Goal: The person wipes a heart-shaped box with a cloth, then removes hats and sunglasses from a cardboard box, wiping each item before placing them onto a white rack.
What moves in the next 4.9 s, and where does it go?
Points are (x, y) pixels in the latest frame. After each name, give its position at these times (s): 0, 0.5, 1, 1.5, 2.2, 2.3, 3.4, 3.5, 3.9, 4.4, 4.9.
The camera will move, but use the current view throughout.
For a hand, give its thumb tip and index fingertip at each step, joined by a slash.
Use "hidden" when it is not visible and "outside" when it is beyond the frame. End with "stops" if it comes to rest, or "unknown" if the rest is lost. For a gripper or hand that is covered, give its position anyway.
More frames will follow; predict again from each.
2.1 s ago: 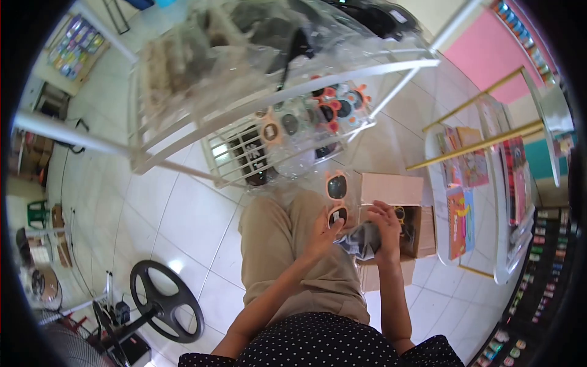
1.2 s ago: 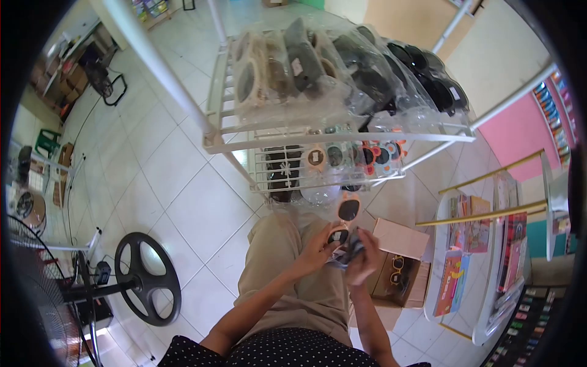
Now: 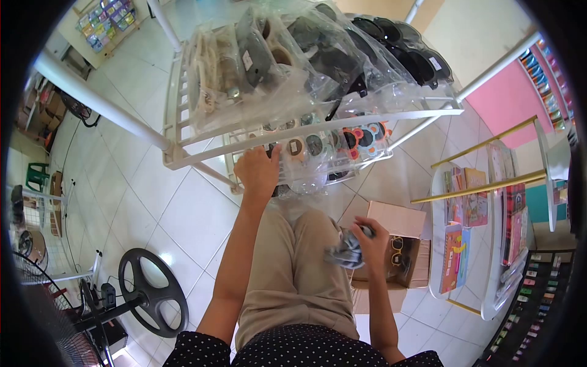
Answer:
yellow-framed sunglasses: (397, 251) (397, 251) (397, 251) (394, 251) (369, 248) (355, 230) (272, 155) (269, 149) (263, 143) stops
dark sunglasses in clear wrap: (405, 257) (405, 257) (405, 257) (405, 257) (405, 257) (405, 257) (405, 257) (405, 257) (405, 257) (405, 257) (393, 254)
gray cloth: (348, 250) (365, 273) (391, 289) (395, 283) (366, 279) (354, 266) (300, 228) (286, 209) (286, 198) (366, 275) (378, 275)
left hand: (278, 149)/(259, 150) (296, 148)/(274, 133) (289, 219)/(284, 199) (300, 235)/(299, 216) (363, 260)/(359, 237) (353, 244)/(348, 224) (266, 160)/(273, 155) (263, 150)/(268, 148) (258, 154)/(255, 153) (268, 170)/(259, 149) (318, 231)/(318, 209)
right hand: (353, 227)/(356, 218) (378, 252)/(381, 247) (395, 261)/(402, 260) (389, 257)/(399, 254) (369, 252)/(369, 251) (359, 242)/(360, 237) (285, 188)/(291, 170) (279, 176)/(283, 161) (277, 167)/(278, 157) (375, 253)/(381, 244) (383, 259)/(397, 260)

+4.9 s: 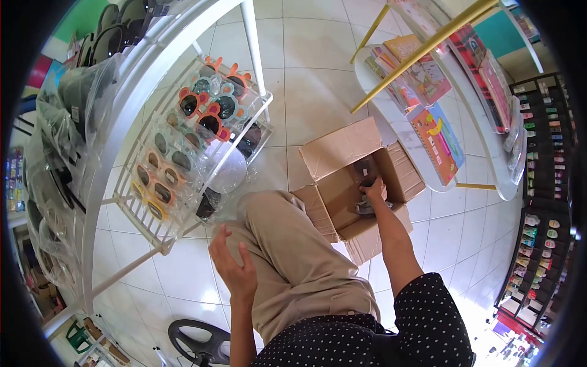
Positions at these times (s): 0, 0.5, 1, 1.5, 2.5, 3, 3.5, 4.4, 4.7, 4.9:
dark sunglasses in clear wrap: (367, 178) (305, 238) (240, 275) (210, 257) (200, 254) (220, 303) hidden (49, 274) stops
gray cloth: (367, 206) (330, 266) (271, 289) (273, 294) (211, 282) (268, 321) outside (209, 336) (271, 258) (286, 251)
left hand: (241, 244)/(223, 226) (318, 252)/(303, 217) (262, 278)/(244, 263) (214, 302)/(178, 291) (232, 263)/(197, 247) (201, 318)/(192, 293) unknown
right hand: (360, 188)/(377, 179) (321, 253)/(319, 230) (265, 289)/(244, 284) (248, 273)/(256, 258) (219, 280)/(190, 271) (242, 312)/(216, 281) unknown

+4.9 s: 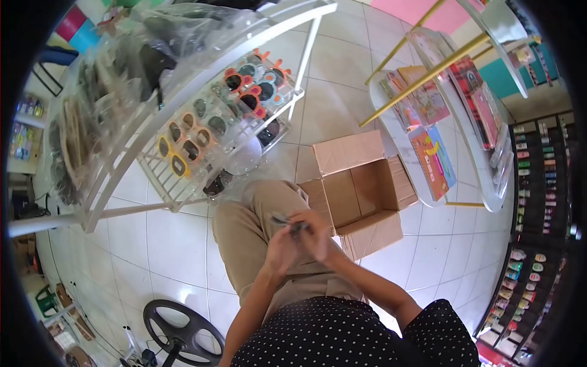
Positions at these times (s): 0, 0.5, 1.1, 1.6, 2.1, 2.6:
gray cloth: (293, 225) (374, 259) (394, 217) (392, 227) (393, 210) (387, 217)
cardboard box: (359, 195) (359, 195) (349, 200) (343, 206) (356, 195) (327, 189)
left hand: (290, 226)/(298, 217) (330, 167)/(317, 159) (310, 185)/(304, 186) (310, 208)/(308, 197) (325, 184)/(316, 176) (333, 196)/(329, 176)
right hand: (306, 223)/(303, 219) (388, 240)/(398, 245) (400, 203)/(401, 202) (389, 215)/(392, 212) (397, 208)/(402, 201) (374, 204)/(375, 186)

